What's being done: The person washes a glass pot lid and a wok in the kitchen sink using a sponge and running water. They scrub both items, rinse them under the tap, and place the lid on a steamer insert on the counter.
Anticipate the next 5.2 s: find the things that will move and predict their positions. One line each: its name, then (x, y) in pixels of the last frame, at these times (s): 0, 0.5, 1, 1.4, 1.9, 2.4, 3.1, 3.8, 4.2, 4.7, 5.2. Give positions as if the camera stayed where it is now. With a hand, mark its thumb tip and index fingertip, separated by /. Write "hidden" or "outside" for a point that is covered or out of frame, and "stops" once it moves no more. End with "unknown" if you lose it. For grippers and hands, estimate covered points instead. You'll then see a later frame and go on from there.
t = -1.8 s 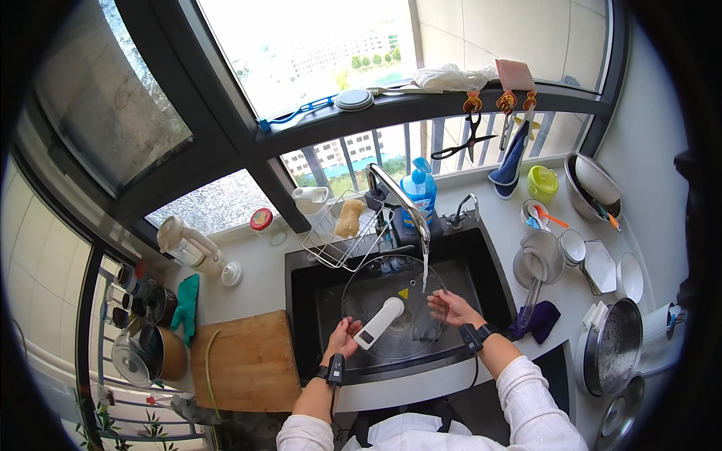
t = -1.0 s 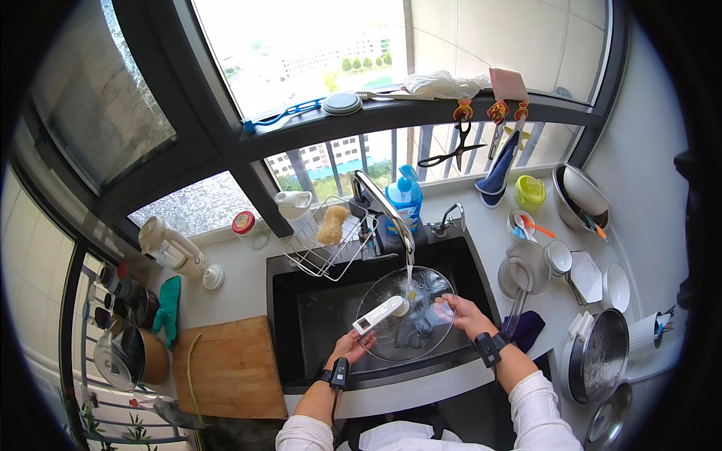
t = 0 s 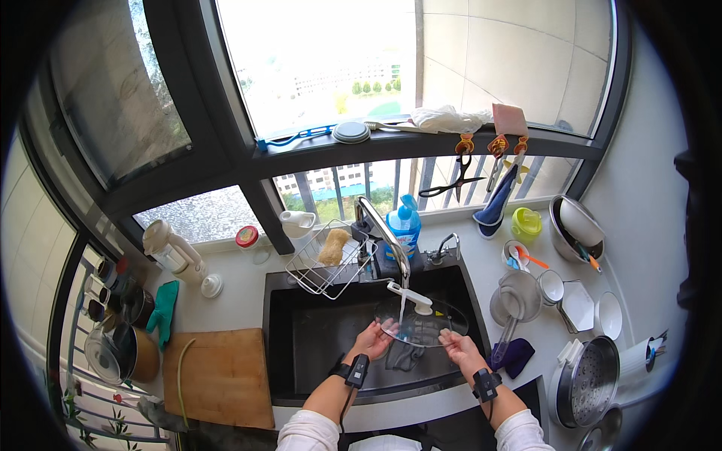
glass pot lid with white handle: (421, 319) (410, 326) (386, 327) (405, 328) (356, 331) (337, 336) (407, 338) (390, 334) (373, 334) (376, 343) (379, 345)
left hand: (379, 323)/(379, 319) (369, 340)/(372, 340) (353, 337)/(355, 336) (384, 354)/(388, 334) (331, 337)/(332, 331) (309, 341)/(309, 337) (364, 355)/(371, 357) (346, 350)/(347, 348) (336, 353)/(332, 351) (345, 354)/(347, 351) (347, 351)/(349, 351)
right hand: (452, 336)/(449, 331) (439, 338)/(435, 336) (413, 329)/(411, 325) (417, 331)/(419, 328) (401, 329)/(396, 331) (412, 339)/(408, 340) (448, 325)/(446, 320) (434, 318)/(428, 319) (419, 314)/(411, 318) (414, 332)/(411, 329) (425, 336)/(419, 339)

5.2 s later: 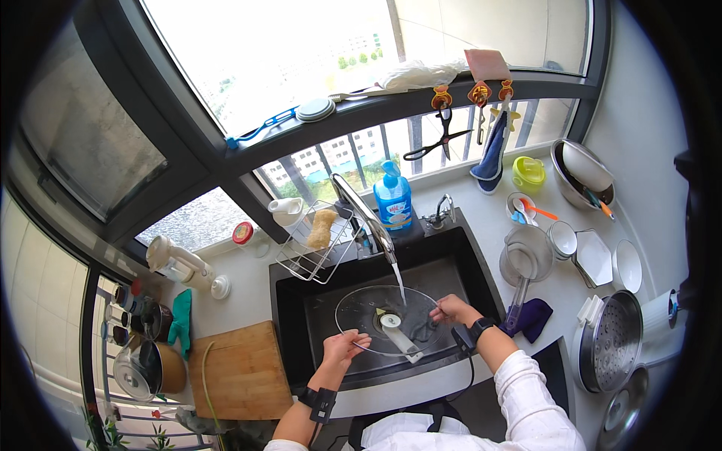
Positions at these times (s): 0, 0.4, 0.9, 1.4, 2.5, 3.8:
glass pot lid with white handle: (389, 320) (372, 314) (367, 315) (390, 317) (378, 311) (356, 323)
left hand: (355, 332)/(358, 331) (352, 338)/(350, 334) (351, 344)/(348, 337) (355, 340)/(360, 337) (344, 337)/(341, 334) (336, 358)/(330, 344)
right hand: (437, 305)/(432, 309) (425, 315)/(423, 320) (417, 312)/(419, 321) (432, 297)/(427, 298) (419, 308)/(419, 305) (413, 308)/(410, 307)

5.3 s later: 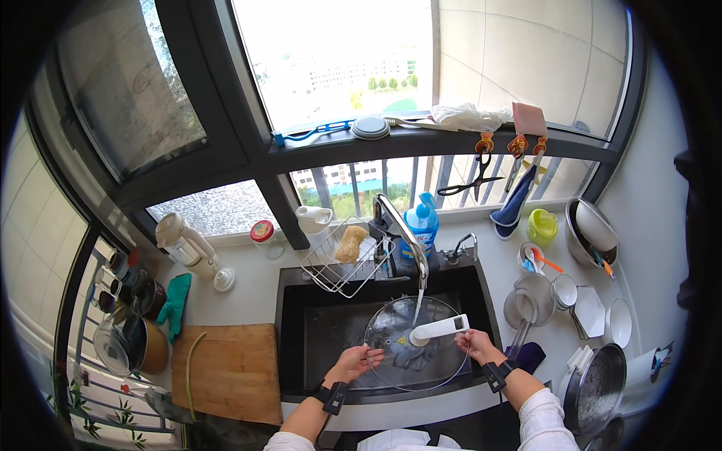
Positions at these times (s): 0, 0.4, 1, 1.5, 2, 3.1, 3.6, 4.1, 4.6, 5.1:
glass pot lid with white handle: (416, 342) (383, 341) (359, 344) (348, 351) (379, 355) (366, 348) (358, 344) (358, 347) (506, 371) (602, 387)
left hand: (366, 345)/(371, 349) (338, 347)/(342, 347) (323, 357)/(324, 353) (316, 362)/(314, 359) (358, 356)/(355, 355) (338, 345)/(336, 343) (325, 348)/(334, 336) (297, 340)/(308, 332) (332, 342)/(341, 335) (331, 337)/(340, 329)
right hand: (466, 332)/(459, 330) (429, 330)/(424, 327) (420, 303)/(420, 295) (408, 272)/(408, 271) (411, 342)/(399, 323) (399, 351)/(390, 326) (390, 348)/(381, 326) (377, 352)/(374, 335) (522, 379)/(536, 357) (605, 394)/(614, 388)

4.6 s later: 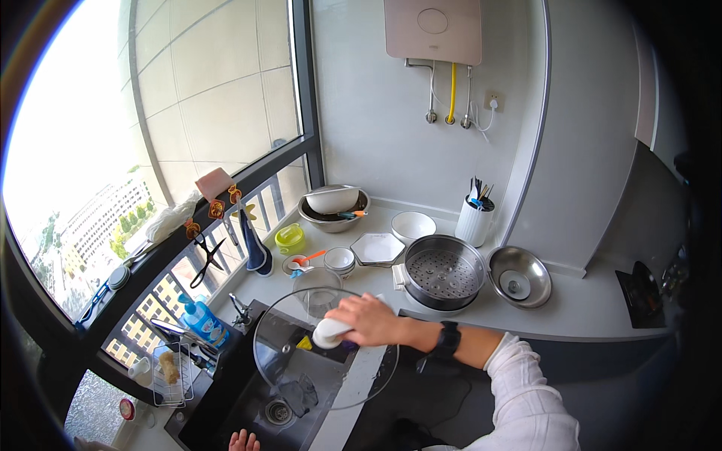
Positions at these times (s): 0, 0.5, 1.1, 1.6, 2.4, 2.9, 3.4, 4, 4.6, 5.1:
glass pot lid with white handle: (326, 345) (444, 265) (444, 269) (444, 266) (444, 266) (444, 266) (444, 266) (441, 270) (439, 272) (535, 305)
steamer pot with perforated insert: (443, 273) (443, 273) (443, 273) (443, 273) (443, 273) (443, 273) (443, 273) (440, 276) (437, 276) (534, 307)
purple cloth: (352, 342) (352, 342) (352, 342) (352, 342) (355, 330) (369, 337) (365, 318) (356, 315) hidden hidden
left hand: (233, 441)/(234, 432) (238, 441)/(236, 431) (250, 426)/(251, 422) (247, 417)/(258, 423) (348, 386)/(340, 377) (354, 331)/(358, 335) (361, 309)/(358, 314) (378, 285)/(385, 286) (368, 278)/(378, 277) (459, 296)/(460, 284)
right hand: (342, 337)/(331, 318) (452, 265)/(456, 254) (450, 270)/(455, 257) (329, 312)/(325, 299) (353, 340)/(345, 331) (364, 339)/(362, 329) (451, 320)/(446, 322) (480, 287)/(465, 289) (480, 291)/(466, 301) (562, 345)/(540, 356)

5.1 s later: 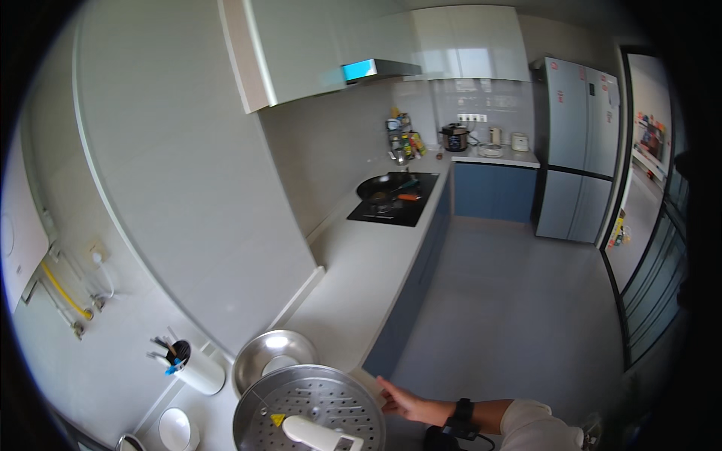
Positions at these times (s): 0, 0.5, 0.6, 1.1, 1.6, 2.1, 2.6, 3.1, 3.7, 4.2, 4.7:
glass pot lid with white handle: (307, 419) (490, 276) (504, 258) (525, 192) (524, 159) (507, 136) (492, 128) (488, 131) stops
steamer pot with perforated insert: (309, 419) (490, 279) (504, 262) (524, 197) (524, 163) (506, 139) (492, 130) (488, 132) stops
left hand: outside (415, 299)/(419, 298) (434, 278)/(440, 277) (486, 203)/(488, 209) (499, 169)/(500, 174) (487, 148)/(488, 152) (476, 139)/(476, 144) (472, 142)/(472, 147) (473, 142)/(472, 149) (467, 151)/(468, 155) (463, 189)/(464, 192)
right hand: (380, 378)/(378, 396) (536, 285)/(523, 296) (549, 274)/(537, 283) (565, 224)/(556, 235) (559, 187)/(553, 197) (536, 155)/(531, 161) (518, 143)/(515, 151) (512, 144)/(510, 153) (513, 146)/(509, 154) (515, 158)/(511, 161) (491, 172)/(492, 174)

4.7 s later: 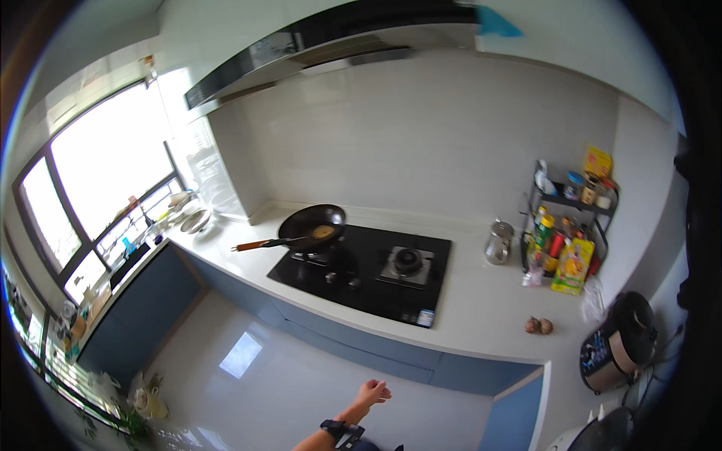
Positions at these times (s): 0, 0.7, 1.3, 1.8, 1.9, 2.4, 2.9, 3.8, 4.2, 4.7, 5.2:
black wok with wooden handle: (312, 228) (312, 228) (312, 227) (312, 225) (312, 226) (310, 226) (270, 218) (160, 265) (130, 265) (114, 265) (112, 266)
metal spatula with teal handle: (310, 239) (310, 239) (319, 240) (326, 236) (326, 235) (322, 248) (295, 236) (174, 269) (143, 264) (124, 255) (146, 254)
left hand: (384, 381)/(386, 387) (238, 350)/(238, 351) (256, 260)/(258, 254) (263, 262)/(264, 265) (263, 263)/(265, 268) (263, 264)/(266, 266) (238, 266)/(238, 267) (158, 294)/(158, 297) (134, 286)/(134, 287) (117, 284)/(118, 285) (112, 280)/(113, 281)
right hand: outside (280, 279)/(277, 284) (308, 247)/(307, 255) (319, 247)/(323, 249) (321, 246)/(324, 247) (329, 245)/(333, 241) (301, 216)/(303, 218) (180, 256)/(181, 256) (147, 248)/(148, 251) (132, 248)/(128, 246) (145, 250)/(148, 250)

